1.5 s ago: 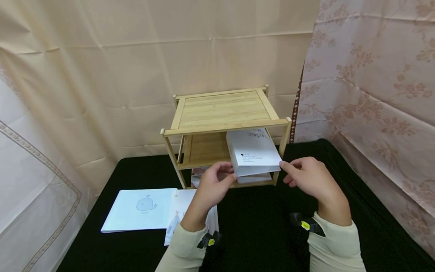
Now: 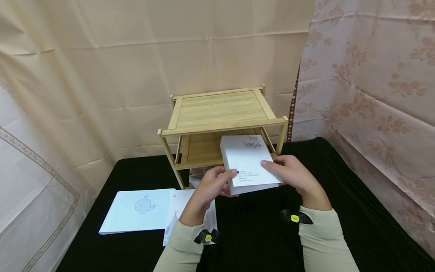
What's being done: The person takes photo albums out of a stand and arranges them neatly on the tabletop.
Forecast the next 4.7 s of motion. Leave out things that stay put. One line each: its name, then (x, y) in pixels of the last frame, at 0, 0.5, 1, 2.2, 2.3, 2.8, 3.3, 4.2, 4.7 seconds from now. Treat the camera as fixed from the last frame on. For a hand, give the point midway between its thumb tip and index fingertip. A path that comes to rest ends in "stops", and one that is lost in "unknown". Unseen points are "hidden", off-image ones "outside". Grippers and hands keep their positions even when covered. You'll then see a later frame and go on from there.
white photo album with black lettering: (249, 162) (245, 165) (243, 172) (242, 198) (242, 201) (242, 211) (243, 218) stops
left hand: (236, 170) (231, 171) (227, 176) (225, 204) (225, 207) (224, 219) (224, 227) stops
right hand: (265, 163) (260, 167) (256, 176) (255, 202) (255, 204) (256, 216) (257, 223) stops

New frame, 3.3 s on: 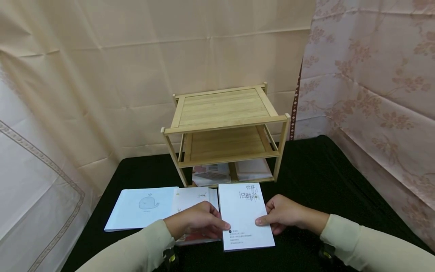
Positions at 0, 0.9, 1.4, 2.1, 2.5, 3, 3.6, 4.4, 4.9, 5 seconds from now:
left hand: (227, 225) (229, 224) (228, 224) (225, 223) (215, 201) (203, 184) (204, 179) (206, 177) (206, 173) (206, 172)
right hand: (260, 221) (261, 219) (261, 219) (261, 218) (253, 203) (230, 190) (221, 185) (220, 182) (221, 179) (221, 178)

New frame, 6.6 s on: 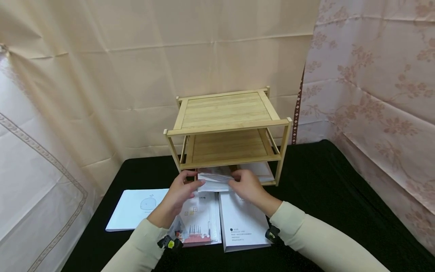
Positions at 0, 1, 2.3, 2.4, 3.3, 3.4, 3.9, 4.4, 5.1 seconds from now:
photo album with pink armchair cover: (215, 177) (215, 184) (227, 192) (229, 192) (250, 199) (253, 200) (265, 204) (275, 208) (286, 211)
left hand: (202, 177) (198, 191) (209, 200) (211, 201) (233, 209) (236, 209) (246, 207) (255, 209) (265, 210)
right hand: (231, 178) (234, 183) (243, 193) (245, 193) (267, 200) (269, 201) (281, 205) (293, 209) (304, 210)

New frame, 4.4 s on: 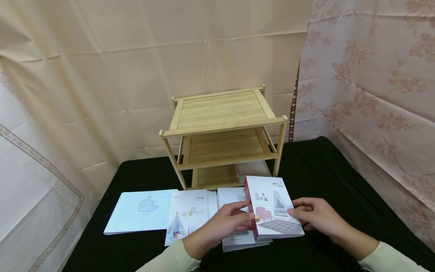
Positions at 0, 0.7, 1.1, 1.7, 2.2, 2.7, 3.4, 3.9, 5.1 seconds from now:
photo album with pink armchair cover: (273, 206) (284, 209) (287, 210) (289, 210) (286, 212) stops
left hand: (252, 207) (263, 208) (266, 209) (269, 210) (268, 214) (268, 215) (258, 204) (247, 189) (240, 179)
right hand: (290, 207) (302, 207) (305, 208) (305, 209) (303, 212) (301, 211) (288, 194) (272, 189) (260, 182)

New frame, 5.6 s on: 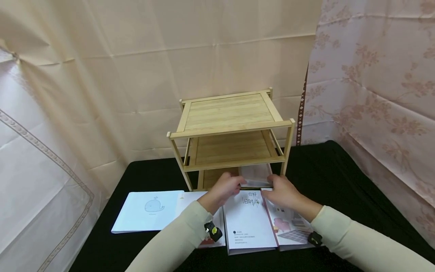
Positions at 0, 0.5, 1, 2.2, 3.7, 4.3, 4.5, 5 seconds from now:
beige photo album with red seal: (256, 175) (255, 175) (252, 176) (250, 178) (267, 194) (289, 203) (296, 204) (313, 204)
left hand: (241, 179) (241, 177) (238, 173) (231, 178) (253, 217) (275, 227) (283, 229) (298, 230)
right hand: (265, 185) (264, 184) (265, 178) (267, 176) (290, 206) (315, 214) (323, 215) (339, 215)

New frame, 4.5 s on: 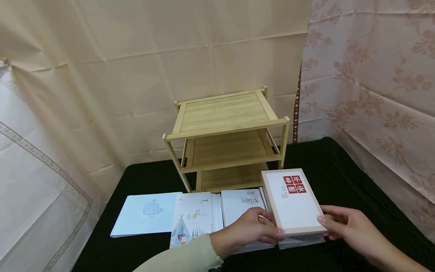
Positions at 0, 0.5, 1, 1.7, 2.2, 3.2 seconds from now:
beige photo album with red seal: (293, 201) (310, 201) (317, 195) (315, 182) (315, 178) (312, 174)
left hand: (281, 227) (296, 227) (308, 221) (308, 203) (309, 198) (305, 196)
right hand: (320, 212) (336, 211) (344, 203) (341, 187) (338, 182) (336, 183)

